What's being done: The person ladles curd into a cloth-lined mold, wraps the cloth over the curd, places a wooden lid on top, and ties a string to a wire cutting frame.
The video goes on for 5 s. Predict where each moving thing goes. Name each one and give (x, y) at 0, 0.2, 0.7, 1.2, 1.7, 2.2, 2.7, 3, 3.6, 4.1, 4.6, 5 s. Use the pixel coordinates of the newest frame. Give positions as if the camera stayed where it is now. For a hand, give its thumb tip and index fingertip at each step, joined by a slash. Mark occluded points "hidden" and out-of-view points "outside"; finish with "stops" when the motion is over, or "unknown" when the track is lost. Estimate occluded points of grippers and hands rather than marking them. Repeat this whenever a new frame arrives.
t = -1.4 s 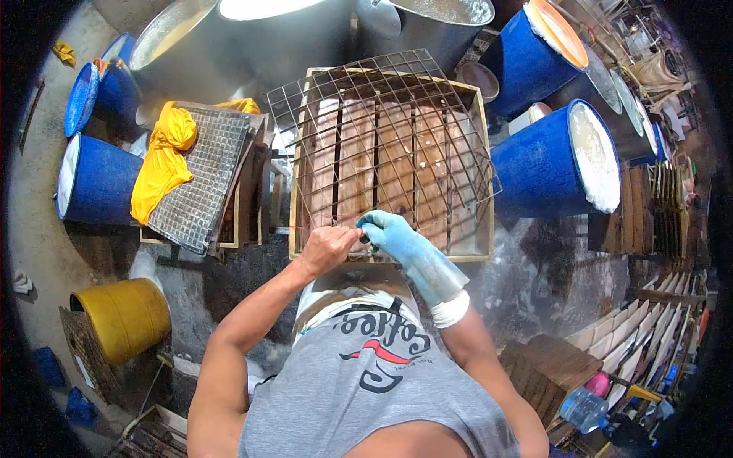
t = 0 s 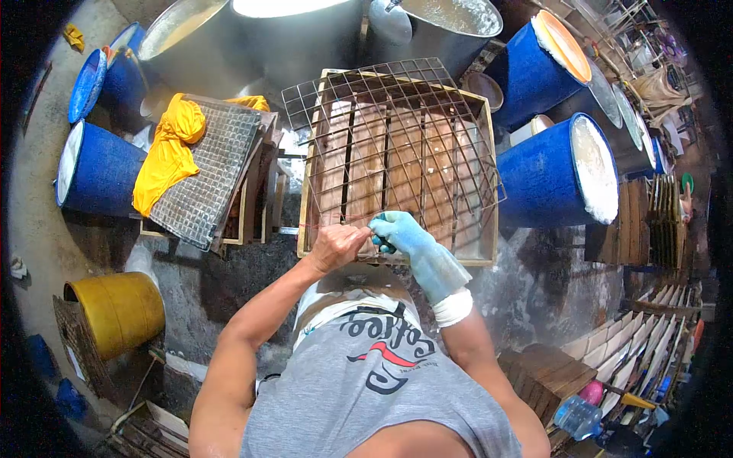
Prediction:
left hand: (367, 236)/(366, 233) (369, 232)/(368, 231) (373, 229)/(370, 234) (349, 229)/(346, 226) (365, 249)/(359, 247) (369, 245)/(369, 235) (370, 233)/(367, 239) (370, 230)/(369, 237) stops
right hand: (373, 225)/(370, 228) (377, 226)/(375, 222) (376, 238)/(380, 232) (391, 242)/(396, 242) (378, 230)/(376, 232) (374, 233)/(372, 230) (375, 233)/(374, 234) (374, 237)/(373, 233) (369, 235)/(377, 227) (371, 239)/(379, 223) (376, 233)/(378, 227) (365, 239)/(376, 228)

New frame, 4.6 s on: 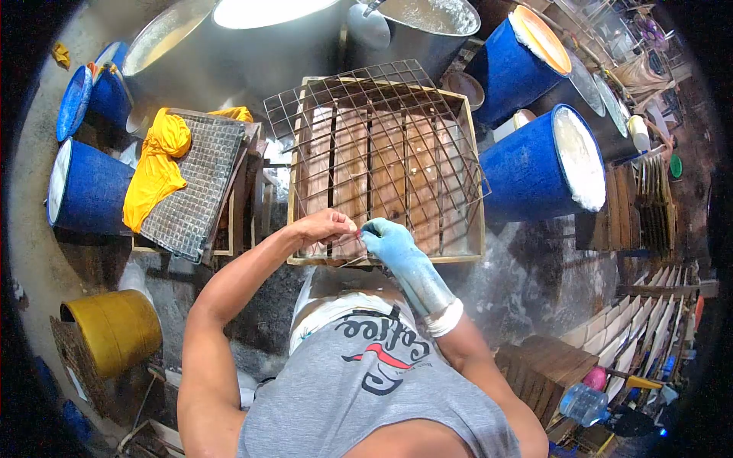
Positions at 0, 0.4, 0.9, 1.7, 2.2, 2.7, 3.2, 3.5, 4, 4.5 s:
thin red string: (357, 232) (357, 232) (358, 237) (354, 232) (356, 235) (359, 229) (361, 234) (353, 230) (353, 230) (343, 237)
left hand: (357, 229)/(354, 236) (358, 227)/(354, 234) (358, 234)/(354, 239) (356, 228)/(355, 235) (352, 233)/(349, 232) (357, 229)/(357, 224) (357, 235)/(359, 229) (339, 219)/(336, 213) (339, 213)/(334, 209) (331, 223)/(323, 220)
right hand: (362, 235)/(365, 229) (353, 242)/(362, 231) (365, 234)/(368, 230) (354, 237)/(356, 231) (361, 231)/(362, 230) (365, 225)/(363, 226) (365, 234)/(365, 233) (371, 249)/(375, 246) (367, 259)/(368, 254) (359, 261)/(367, 252)

